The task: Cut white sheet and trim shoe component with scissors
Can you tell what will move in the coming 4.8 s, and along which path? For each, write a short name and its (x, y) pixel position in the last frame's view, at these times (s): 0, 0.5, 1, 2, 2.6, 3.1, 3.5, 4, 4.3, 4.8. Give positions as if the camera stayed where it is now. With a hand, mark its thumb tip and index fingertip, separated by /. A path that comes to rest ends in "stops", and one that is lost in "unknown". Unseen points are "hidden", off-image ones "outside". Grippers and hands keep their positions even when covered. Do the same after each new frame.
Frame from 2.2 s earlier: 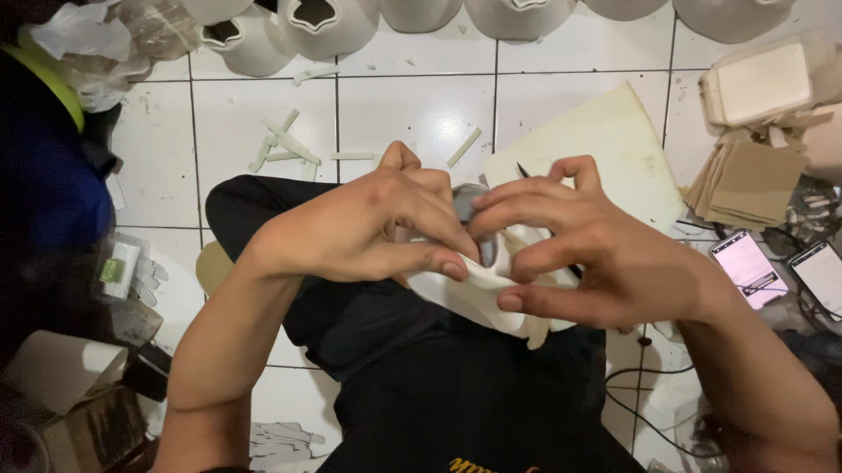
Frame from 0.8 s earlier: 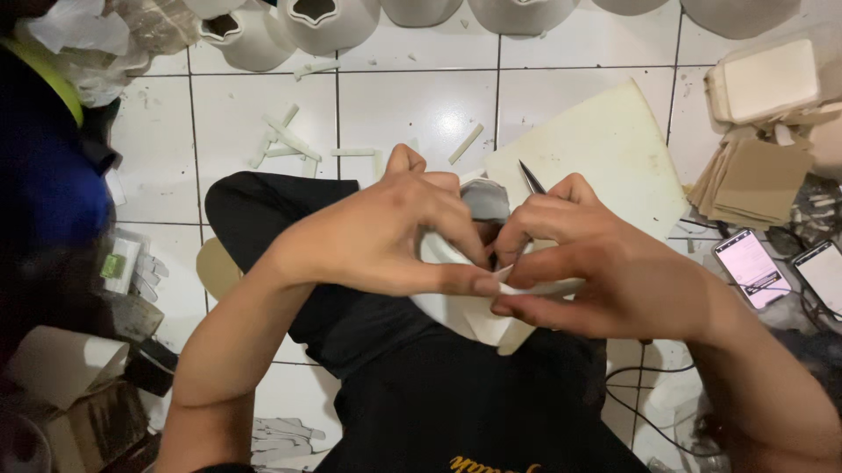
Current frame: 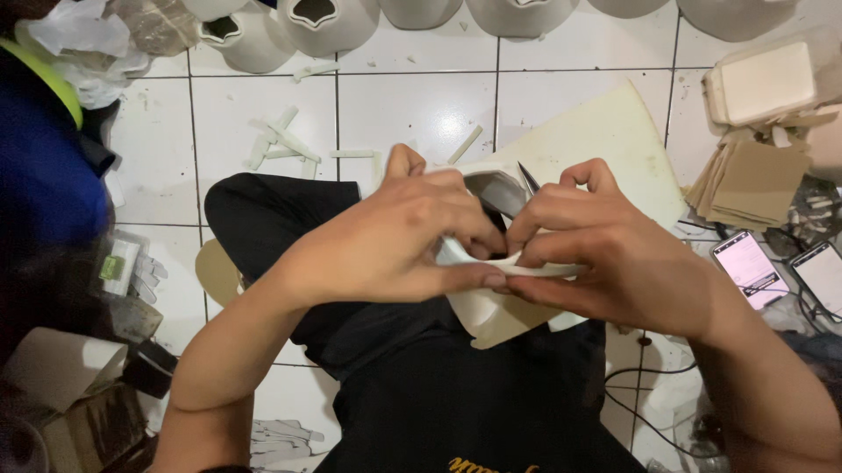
white shoe upper with tan lining: (489, 269) (495, 260) (469, 241) (436, 239) (442, 237) (346, 193) (440, 258) (503, 302) (503, 298) (524, 249)
black scissors: (530, 181) (530, 181) (530, 181) (514, 280) (512, 284) (549, 248) (602, 301) stops
short white foam strip: (542, 269) (542, 262) (506, 210) (494, 211) (486, 184) (408, 163) stops
left hand: (504, 296)/(493, 272) (505, 280)/(498, 274) (433, 237)/(432, 230) (418, 235)/(420, 234) (429, 224)/(431, 222) (327, 159)/(308, 172) (470, 293)/(433, 272) (421, 263)/(439, 261) (420, 291)/(455, 255) (470, 196)/(480, 173)
right hand: (508, 294)/(540, 297) (510, 297)/(501, 280) (608, 247)/(634, 201) (511, 337)/(529, 276) (504, 341)/(527, 309) (554, 292)/(576, 272) (448, 285)/(437, 266) (591, 243)/(552, 265) (588, 238)/(536, 246) (595, 237)/(526, 213)

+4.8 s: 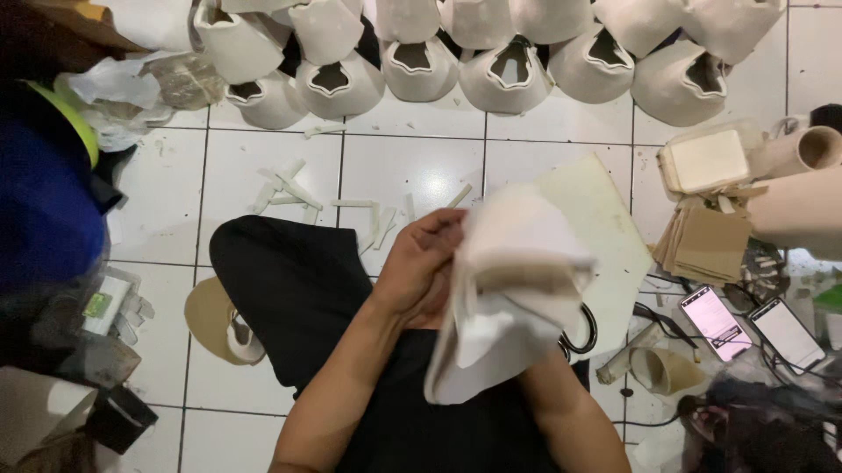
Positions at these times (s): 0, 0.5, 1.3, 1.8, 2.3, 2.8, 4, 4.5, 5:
white shoe upper with tan lining: (510, 289) (451, 284) (457, 303) (473, 276) (462, 282) (451, 246) outside outside hidden
black scissors: (579, 328) (579, 328) (579, 328) (579, 328) (579, 328) (579, 328) (514, 272) (514, 289) (527, 300)
left hand: (463, 241)/(472, 222) (387, 251)/(407, 218) (415, 247)/(432, 239) (413, 275)/(437, 248) (391, 258)/(414, 247) (390, 234)/(416, 222) outside outside (452, 255)/(445, 267)
right hand: (572, 278)/(512, 258) (587, 277)/(515, 227) (509, 277)/(487, 282) (579, 238)/(541, 253) (584, 276)/(535, 267) (555, 258)/(515, 235) (521, 294)/(494, 294) (554, 309)/(529, 305) (540, 353)/(558, 334)

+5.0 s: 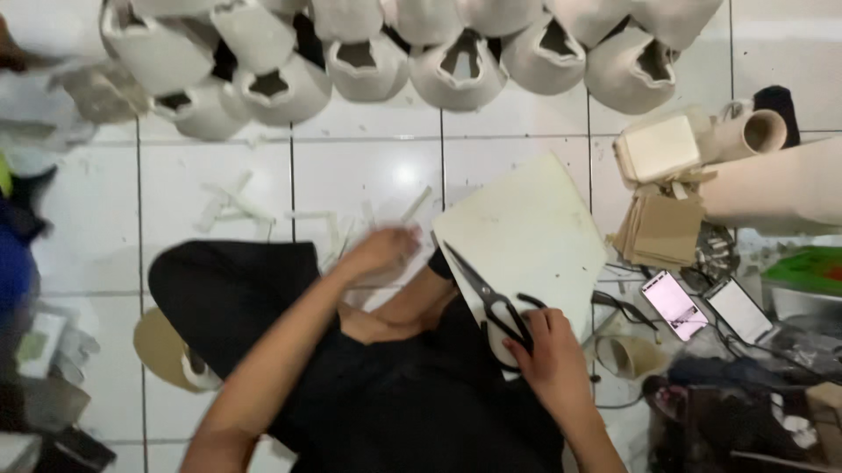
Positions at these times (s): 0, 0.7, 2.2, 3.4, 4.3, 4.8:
black scissors: (492, 300) (565, 310) (598, 314) (648, 256) (676, 330) (522, 373)
white foam sheet: (524, 247) (524, 247) (533, 222) (534, 223) (522, 205) (524, 211)
left hand: (416, 253)/(411, 265) (406, 218)/(405, 220) (445, 207)/(457, 180) (470, 239)/(457, 207) (459, 241)/(487, 222) (496, 270)/(491, 243)
right hand: (510, 347)/(526, 327) (539, 326)/(549, 330) (560, 331)/(593, 334) (607, 273)/(635, 273) (651, 325)/(653, 341) (523, 411)/(512, 400)

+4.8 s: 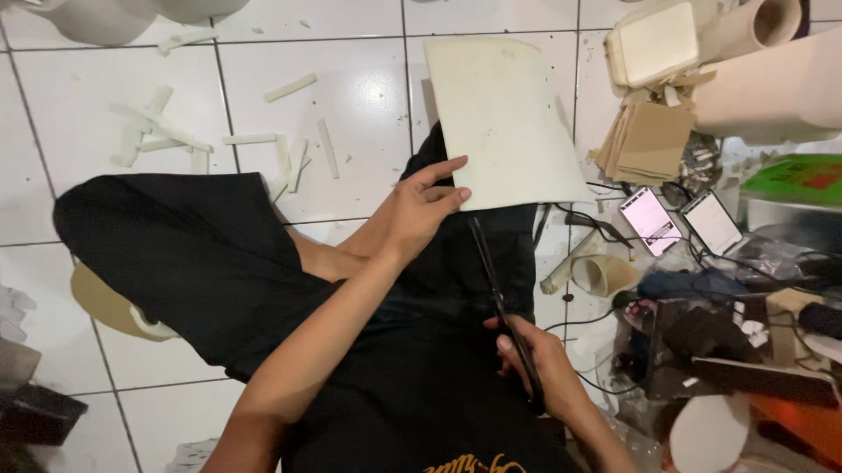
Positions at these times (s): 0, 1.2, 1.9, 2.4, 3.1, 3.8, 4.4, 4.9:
black scissors: (500, 305) (481, 291) (483, 296) (477, 288) (482, 250) (461, 240) (457, 222) (446, 188)
white foam sheet: (503, 125) (500, 132) (499, 138) stops
long white foam strip: hidden hidden hidden hidden (443, 217) (439, 209) (436, 200) (431, 189)
left hand: (471, 199)/(466, 167) (455, 229)/(448, 204) (455, 221)/(446, 195) (444, 211)/(430, 183) (435, 196)/(425, 165) (430, 174)/(413, 145) (428, 152)/(412, 128) (425, 147)/(410, 122)
right hand: (501, 345)/(489, 333) (481, 320)/(477, 333) (480, 322)/(483, 344) (477, 318)/(479, 339) (501, 261)/(477, 309) (460, 256)/(467, 294) (455, 239)/(451, 277) (452, 204)/(456, 262)

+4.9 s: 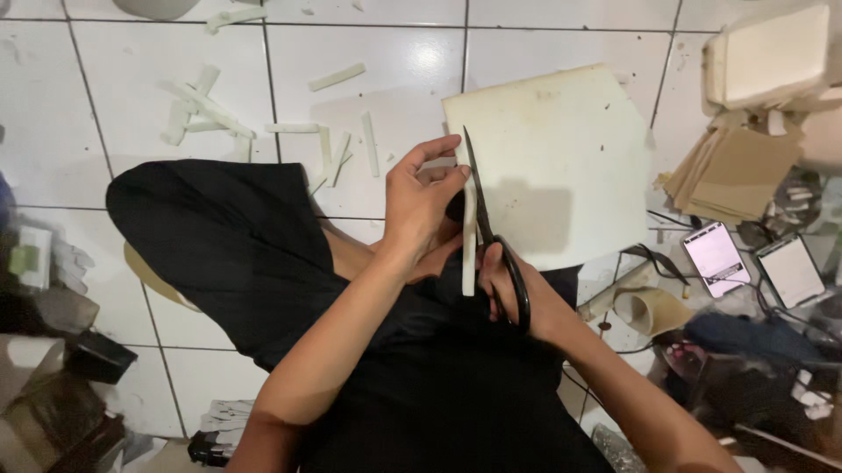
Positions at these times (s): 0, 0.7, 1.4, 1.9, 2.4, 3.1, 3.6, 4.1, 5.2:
black scissors: (487, 230) (486, 220) (484, 194) (478, 248) (455, 269) (536, 238) stops
white shoe upper with tan lining: (151, 279) (151, 279) (151, 279) (151, 279) (151, 279) (151, 279) (163, 275) outside (350, 346)
long white foam strip: (470, 223) (471, 212) (469, 198) (411, 185) (382, 237) (429, 299) (479, 311) (478, 321) (412, 393)
left hand: (469, 179)/(457, 147) (459, 160)/(448, 125) (462, 147)/(448, 110) (414, 166)/(402, 142) (392, 210)/(384, 192) (416, 282)/(405, 257) (232, 304)/(204, 280) outside (376, 407)/(411, 359)
right hand: (491, 246)/(487, 302) (496, 237)/(485, 287) (480, 205)/(474, 253) (471, 342)/(489, 280) (436, 345)/(475, 295) (468, 282)/(490, 242) (476, 284)/(473, 306) (470, 284)/(468, 299) (438, 417)/(441, 406)

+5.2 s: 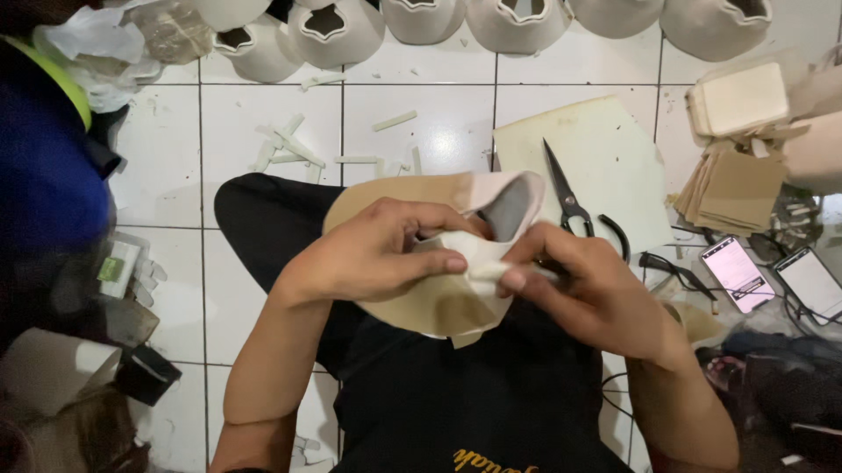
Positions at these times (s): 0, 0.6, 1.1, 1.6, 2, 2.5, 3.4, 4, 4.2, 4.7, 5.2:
white shoe upper with tan lining: (434, 252) (418, 267) (441, 267) (458, 271) (452, 277) (472, 289) (467, 298) (479, 287) (478, 296) (480, 314) (502, 299)
long white foam strip: (489, 269) (492, 293) (505, 304) (497, 311) (497, 309) (503, 313) (527, 316) (528, 308) (529, 313) (534, 322) (536, 312)
left hand: (465, 271)/(487, 246) (467, 309)/(490, 291) (488, 314)/(496, 296) (486, 323)/(489, 308) (485, 328)/(492, 317) (498, 341)/(505, 325) (516, 330)/(521, 324) (521, 314)/(515, 312) (521, 325)/(531, 315) (519, 340)/(521, 340) (523, 327)/(515, 320)
right hand: (512, 285)/(511, 287) (504, 315)/(512, 312) (508, 336)/(506, 311) (503, 344)/(518, 337) (503, 342)/(519, 330) (509, 345)/(527, 331) (508, 348)/(545, 330) (532, 330)/(554, 332) (524, 335)/(549, 331) (532, 349)/(553, 338) (533, 341)/(553, 337)

